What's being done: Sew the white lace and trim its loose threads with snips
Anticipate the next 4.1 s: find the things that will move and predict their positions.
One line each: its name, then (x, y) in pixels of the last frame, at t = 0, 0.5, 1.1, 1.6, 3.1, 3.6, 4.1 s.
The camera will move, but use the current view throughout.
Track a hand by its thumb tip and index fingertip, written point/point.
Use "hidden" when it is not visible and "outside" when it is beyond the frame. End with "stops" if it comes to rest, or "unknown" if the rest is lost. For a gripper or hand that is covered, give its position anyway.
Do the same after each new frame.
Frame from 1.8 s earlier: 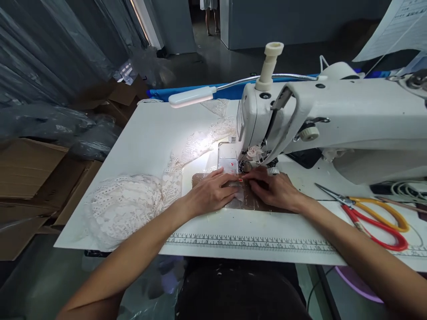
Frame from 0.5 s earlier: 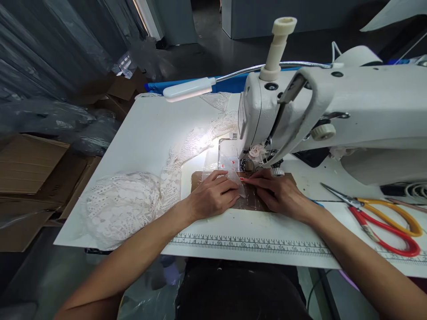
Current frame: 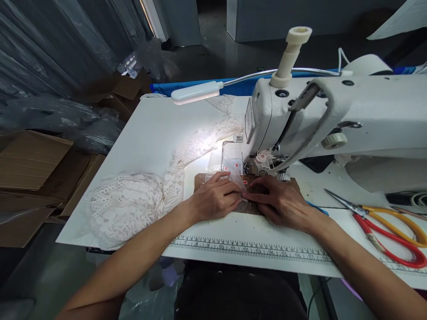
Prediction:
sheer white lace mesh piece: (237, 184) (237, 193) (239, 192) (224, 188) hidden hidden hidden
purple plastic basket: (352, 289) (352, 289) (352, 289) (352, 289) (352, 289) (371, 263) (350, 266)
left hand: (242, 201)/(241, 202) (240, 190)/(241, 182) (242, 184)/(243, 178) (237, 161)/(235, 167) unknown
right hand: (259, 202)/(243, 199) (259, 204)/(242, 197) (257, 202)/(242, 194) (256, 202)/(240, 195) outside (329, 251)/(332, 250) (325, 279)/(319, 269)

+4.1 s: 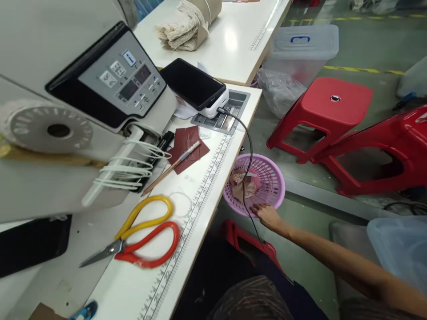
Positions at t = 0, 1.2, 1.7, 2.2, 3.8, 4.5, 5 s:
purple plastic basket: (254, 185) (253, 206) (257, 232) (265, 278) stops
beige fabric scrap: (244, 189) (221, 294) outside outside hidden outside outside
left hand: (224, 272)/(223, 254) outside/(197, 303) outside outside unknown
right hand: (257, 214)/(251, 212) (272, 242)/(258, 242) unknown

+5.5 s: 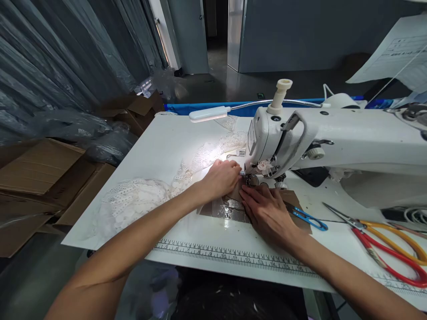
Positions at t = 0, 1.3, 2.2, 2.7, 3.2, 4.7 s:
sheer white lace mesh piece: (223, 204) (225, 209) (219, 201) (219, 197) (230, 199) (238, 196)
beige fabric scrap: (243, 188) (245, 187) (239, 167) (243, 163) stops
left hand: (239, 176)/(237, 179) (238, 182)/(238, 182) (218, 206)/(225, 199) (239, 170)/(233, 170) (222, 203)/(227, 193) (240, 203)/(243, 205)
right hand: (248, 202)/(239, 195) (250, 199)/(244, 187) (281, 233)/(268, 225) unknown

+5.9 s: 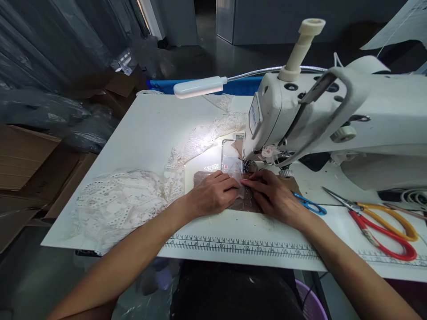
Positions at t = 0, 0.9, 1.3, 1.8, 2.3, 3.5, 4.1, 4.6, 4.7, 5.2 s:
sheer white lace mesh piece: (235, 180) (235, 179) (238, 187) (236, 189) (236, 191) (240, 183) stops
left hand: (238, 194)/(237, 196) (239, 197)/(238, 196) (238, 182)/(236, 184) (239, 184)/(240, 179) (240, 189)/(241, 178) (239, 180)/(240, 174) (239, 180)/(240, 172) (239, 180)/(243, 170) stops
right hand: (255, 192)/(240, 182) (257, 202)/(240, 191) (256, 202)/(240, 194) (254, 202)/(240, 194) (255, 201)/(240, 193) (254, 195)/(243, 184) stops

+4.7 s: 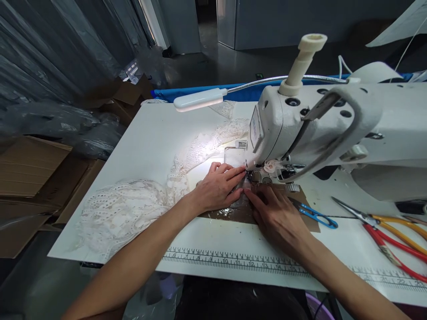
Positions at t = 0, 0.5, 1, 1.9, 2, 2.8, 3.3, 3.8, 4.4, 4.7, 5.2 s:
sheer white lace mesh piece: (242, 195) (242, 196) (243, 197) (244, 191) (243, 192) (243, 189) (243, 191) (244, 191) (244, 186) (245, 187) (241, 188)
left hand: (242, 190)/(246, 179) (243, 191)/(248, 177) (244, 191)/(247, 179) (245, 191)/(248, 184) (246, 189)/(248, 182) (240, 187)/(238, 185) (242, 193)/(244, 187) (243, 194)/(240, 195) (241, 185)/(249, 181) (246, 186)/(247, 186) (246, 188)/(244, 189)
right hand: (259, 207)/(246, 193) (259, 207)/(247, 193) (257, 205)/(247, 193) (258, 201)/(248, 187) (259, 199)/(248, 186) (260, 194)/(250, 187) (260, 198)/(245, 189) (257, 192)/(246, 182) (253, 186)/(250, 183) (252, 188)/(249, 185) (266, 190)/(258, 186)

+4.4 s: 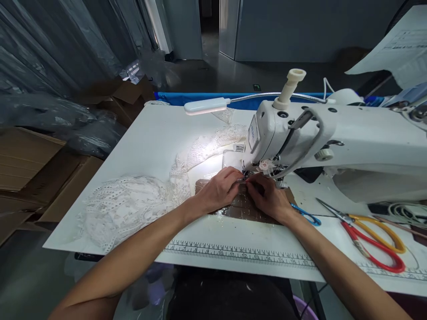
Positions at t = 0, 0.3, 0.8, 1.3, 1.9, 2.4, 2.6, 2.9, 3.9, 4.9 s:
left hand: (238, 184)/(245, 180) (243, 185)/(244, 185) (242, 186)/(240, 188) (243, 188)/(239, 190) (243, 196)/(243, 194) (239, 189)/(242, 189) (239, 189)/(241, 188) (239, 193)/(244, 190) (241, 193)/(242, 192) (238, 192)/(240, 188)
right hand: (249, 185)/(246, 184) (248, 188)/(245, 185) (260, 190)/(253, 186) (255, 192)/(244, 183) (255, 194)/(245, 184) (255, 193)/(245, 185) (255, 193)/(246, 187) (256, 193)/(247, 187) (255, 198)/(244, 189) (256, 197)/(246, 185)

